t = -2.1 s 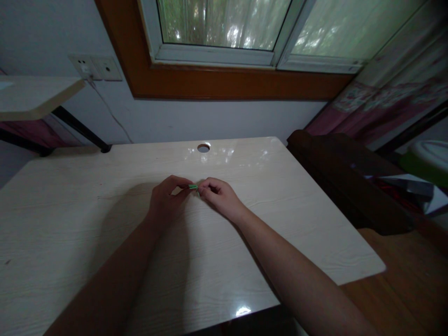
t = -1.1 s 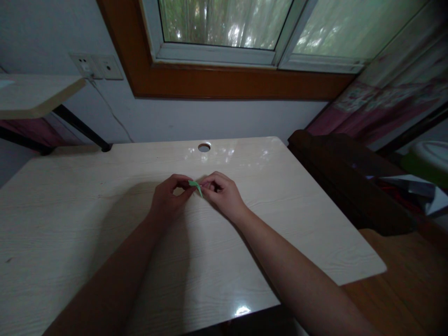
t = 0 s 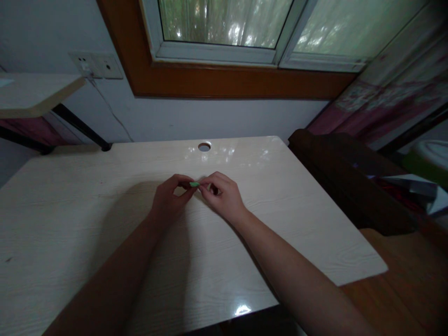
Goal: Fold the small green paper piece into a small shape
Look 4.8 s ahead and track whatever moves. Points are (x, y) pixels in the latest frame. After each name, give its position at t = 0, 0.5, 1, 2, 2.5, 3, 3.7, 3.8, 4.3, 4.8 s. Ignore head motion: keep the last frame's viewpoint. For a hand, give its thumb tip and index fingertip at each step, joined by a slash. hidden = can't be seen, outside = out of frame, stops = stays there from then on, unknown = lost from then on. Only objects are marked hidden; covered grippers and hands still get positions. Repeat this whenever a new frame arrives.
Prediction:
right hand: (202, 188)/(199, 187) (202, 188)/(201, 189) (201, 185)/(202, 187) (201, 186)/(201, 188) (202, 189)/(199, 188) (203, 189)/(201, 189) (201, 184)/(201, 177) (201, 185)/(202, 177) (201, 185)/(199, 181) (200, 186)/(201, 188)

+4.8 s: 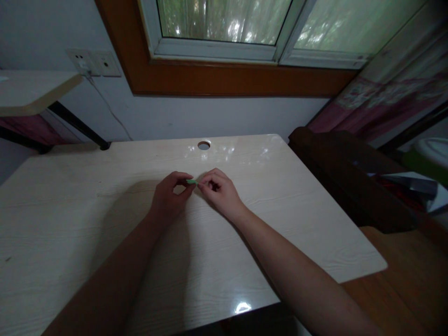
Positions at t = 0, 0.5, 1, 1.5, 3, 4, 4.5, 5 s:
small green folded paper: (192, 181) (192, 185) (192, 184) (192, 184) (193, 183) (199, 191) (193, 185) (191, 184)
left hand: (194, 186)/(190, 179) (193, 187)/(193, 184) (192, 186)/(191, 183) (194, 187)/(192, 183) (196, 187)/(190, 176) (200, 194)/(193, 182) (196, 190)/(187, 177) (196, 188)/(188, 175)

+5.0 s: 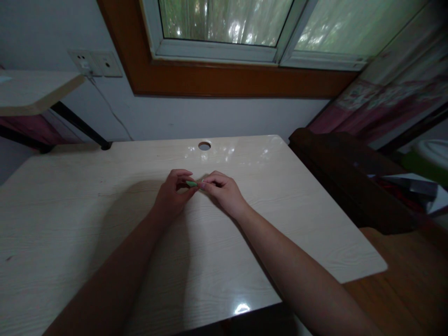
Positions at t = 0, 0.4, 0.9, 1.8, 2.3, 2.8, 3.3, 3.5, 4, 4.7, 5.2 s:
left hand: (197, 188)/(189, 175) (197, 189)/(188, 178) (200, 191)/(187, 182) (196, 186)/(187, 172) (195, 185)/(188, 173) (197, 186)/(189, 170) (197, 187)/(189, 173) (196, 187)/(187, 172) (195, 188)/(199, 185) (193, 185)/(195, 183) (194, 187)/(189, 182)

